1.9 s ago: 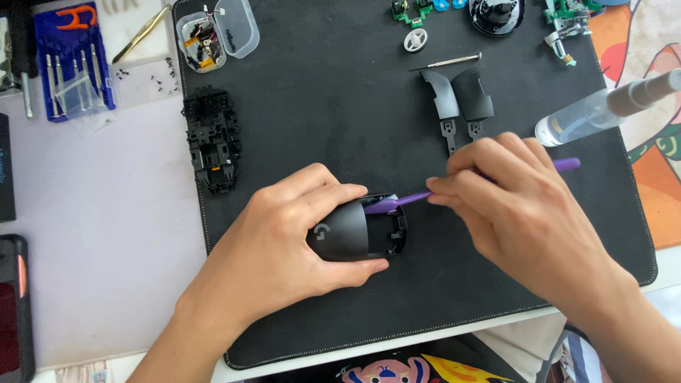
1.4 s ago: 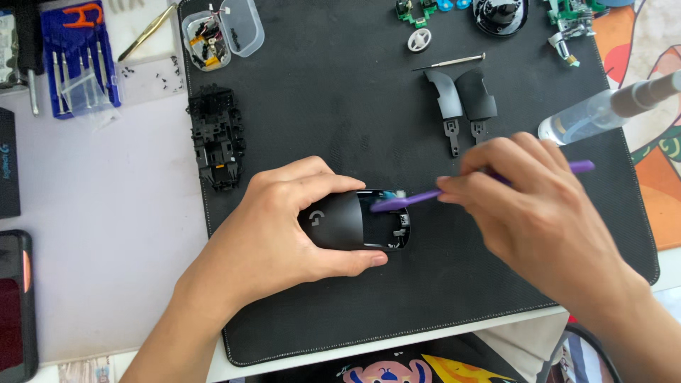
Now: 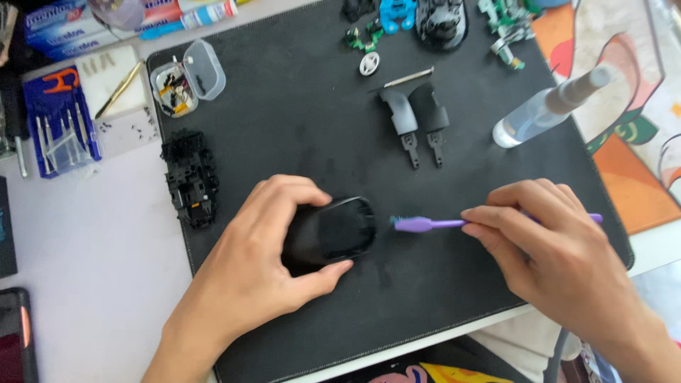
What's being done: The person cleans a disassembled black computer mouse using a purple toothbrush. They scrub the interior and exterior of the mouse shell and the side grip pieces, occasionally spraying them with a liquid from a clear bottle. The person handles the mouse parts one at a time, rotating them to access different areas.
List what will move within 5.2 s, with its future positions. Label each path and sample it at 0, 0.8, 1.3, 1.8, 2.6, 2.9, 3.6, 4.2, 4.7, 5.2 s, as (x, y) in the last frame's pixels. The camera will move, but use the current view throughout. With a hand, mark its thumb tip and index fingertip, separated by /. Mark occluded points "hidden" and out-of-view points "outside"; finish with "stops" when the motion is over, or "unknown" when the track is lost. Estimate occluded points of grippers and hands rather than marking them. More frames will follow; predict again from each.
black mouse top shell: (328, 232) (315, 219) (298, 230) (298, 230) (319, 262) (324, 266) (334, 274) (318, 243) (356, 255) (371, 262)
purple toothbrush: (492, 221) (476, 213) (476, 213) (476, 213) (476, 213) (476, 213) (476, 213) (467, 211) (501, 220) (470, 260)
clear spray bottle: (547, 110) (555, 106) (416, 263) (414, 275) (537, 211) (447, 271) (541, 106) stops
left hand: (344, 267)/(325, 207) (340, 214)/(304, 152) (194, 203)/(247, 149) (191, 207)/(243, 173) (254, 245)/(296, 176) (251, 224)/(291, 167) (302, 300)/(343, 258) (318, 288)/(313, 222) (375, 272)/(341, 257) (364, 282)/(365, 277)
right hand: (471, 225)/(470, 216) (539, 115)/(615, 52) (372, 277)/(365, 235) (382, 293)/(363, 264) (496, 235)/(497, 157) (410, 297)/(385, 240) (503, 117)/(530, 73) (460, 240)/(455, 204) (498, 219)/(484, 203) (460, 262)/(452, 263)

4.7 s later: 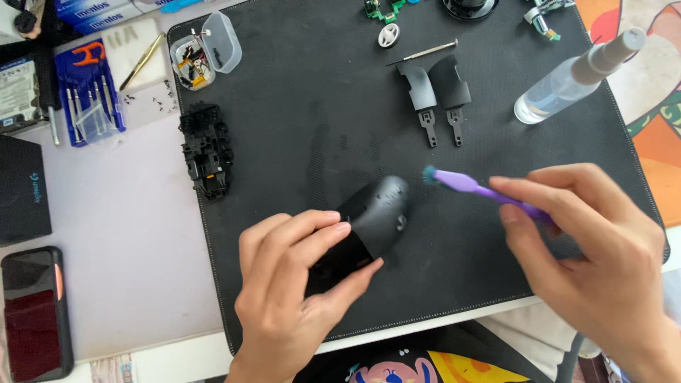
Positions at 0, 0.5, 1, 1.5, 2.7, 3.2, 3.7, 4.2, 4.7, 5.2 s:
black mouse top shell: (360, 232) (374, 239) (378, 238) (368, 228) (347, 234) (349, 233) (349, 232) (338, 229) stops
purple toothbrush: (516, 204) (477, 243) (484, 241) (458, 259) (450, 217) (436, 229) (452, 215) (446, 219) (430, 242) (443, 214)
left hand: (377, 250)/(342, 232) (365, 259)/(365, 253) (366, 262)/(372, 258) (369, 261)/(353, 256) (372, 249)/(323, 244) (373, 250)/(326, 246) (372, 249)/(325, 246) (366, 245)/(306, 210) (377, 246)/(323, 199) (373, 243)/(325, 200)
right hand: (512, 203)/(498, 186) (465, 244)/(456, 245) (476, 246)/(458, 239) (444, 264)/(434, 262) (439, 214)/(426, 208) (430, 234)/(416, 223) (442, 217)/(431, 210) (437, 225)/(422, 215) (420, 257)/(403, 238) (440, 221)/(428, 206)

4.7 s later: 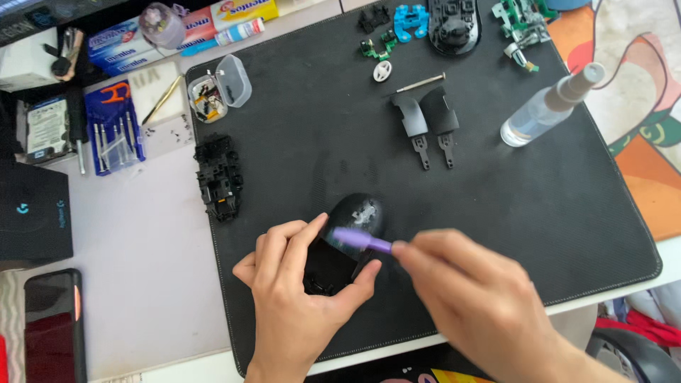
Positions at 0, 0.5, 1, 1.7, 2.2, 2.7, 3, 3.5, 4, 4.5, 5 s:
black mouse top shell: (343, 245) (344, 244) (339, 241) (321, 232) (315, 230) (315, 228) (341, 192) (361, 187) stops
purple toothbrush: (424, 256) (436, 230) (437, 233) (425, 239) (416, 233) (414, 236) (435, 226) (419, 225) (432, 189) (436, 185) (443, 184)
left hand: (376, 261)/(324, 218) (372, 259)/(326, 218) (367, 255)/(321, 218) (336, 250)/(313, 217) (327, 252)/(304, 216) (323, 246)/(320, 219) (331, 193)/(331, 211) (335, 166)/(346, 212) (338, 171)/(352, 208) (344, 173)/(349, 212) (337, 171)/(345, 217)
right hand: (414, 270)/(398, 253) (432, 237)/(420, 223) (432, 235)/(415, 228) (410, 242)/(393, 237) (401, 238)/(393, 234) (403, 240)/(396, 235) (438, 232)/(425, 226) (407, 234)/(389, 222) (422, 194)/(405, 187) (438, 185)/(419, 185) (430, 195)/(413, 183)

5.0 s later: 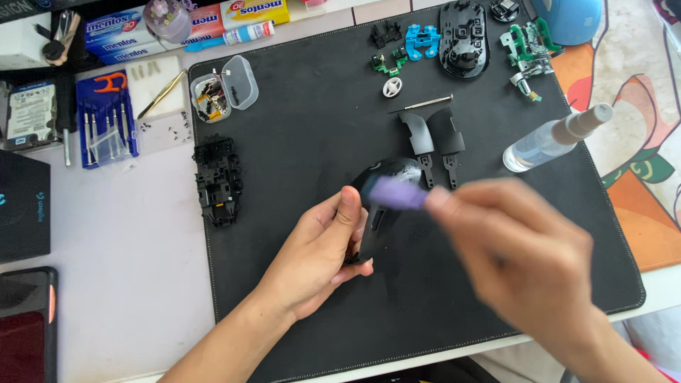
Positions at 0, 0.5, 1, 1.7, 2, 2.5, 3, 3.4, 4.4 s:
black mouse top shell: (377, 206) (364, 194) (366, 194) (373, 198) (379, 204) (381, 210) (399, 223) (401, 239) (392, 228)
purple toothbrush: (463, 209) (429, 235) (444, 229) (436, 250) (444, 239) (462, 231) (466, 235) (468, 246) (501, 210)
left hand: (351, 185)/(354, 232) (332, 174)/(340, 221) (334, 178)/(359, 222) (341, 179)/(351, 224) (352, 184)/(347, 223) (358, 184)/(357, 220) (377, 203)/(391, 232) (385, 217)/(414, 213) (377, 234)/(395, 242)
right hand: (448, 219)/(432, 205) (417, 243)/(401, 233) (432, 236)/(405, 224) (426, 257)/(398, 248) (442, 244)/(413, 238) (465, 231)/(433, 227) (471, 233)/(428, 245) (481, 242)/(433, 261) (500, 203)/(492, 204)

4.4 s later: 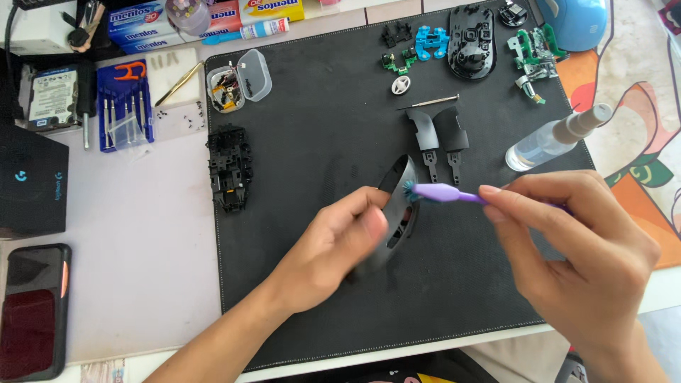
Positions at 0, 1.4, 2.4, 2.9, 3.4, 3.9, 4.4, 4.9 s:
black mouse top shell: (394, 213) (391, 215) (379, 209) (374, 200) (368, 200) (317, 185) (305, 179) (297, 179)
purple toothbrush: (498, 200) (466, 214) (464, 203) (455, 213) (428, 244) (417, 252) (426, 247) (431, 245)
left hand: (380, 216)/(396, 228) (411, 268)/(406, 222) (388, 253)/(395, 216) (388, 252)/(386, 215) (306, 173)/(389, 211) (291, 164)/(326, 173) (316, 181)/(294, 166) (311, 170)/(319, 186)
right hand: (498, 194)/(490, 194) (453, 216)/(437, 215) (449, 198)/(434, 199) (451, 213)/(423, 218) (416, 247)/(397, 246) (396, 247)/(377, 246) (408, 240)/(397, 241) (416, 237)/(404, 238)

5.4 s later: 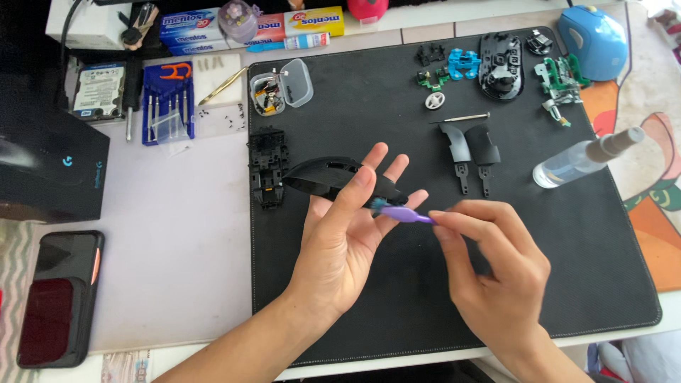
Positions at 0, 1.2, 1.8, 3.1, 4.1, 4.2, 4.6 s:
black mouse top shell: (340, 180) (362, 184) (374, 192) (369, 191) (375, 193) (372, 193) (370, 197)
purple toothbrush: (458, 223) (475, 235) (508, 223) (507, 224) (502, 223) (506, 220) (488, 228)
left hand: (368, 176)/(373, 190) (345, 159)/(418, 164) (397, 185)/(420, 186) (399, 185)/(425, 214) (409, 189)/(416, 195) (407, 186)/(408, 187) (409, 185)/(418, 189)
right hand: (443, 222)/(437, 217) (462, 231)/(456, 234) (507, 211)/(479, 227) (491, 214)/(468, 227) (482, 215)/(473, 227) (487, 211)/(479, 225) (467, 219)/(460, 233)

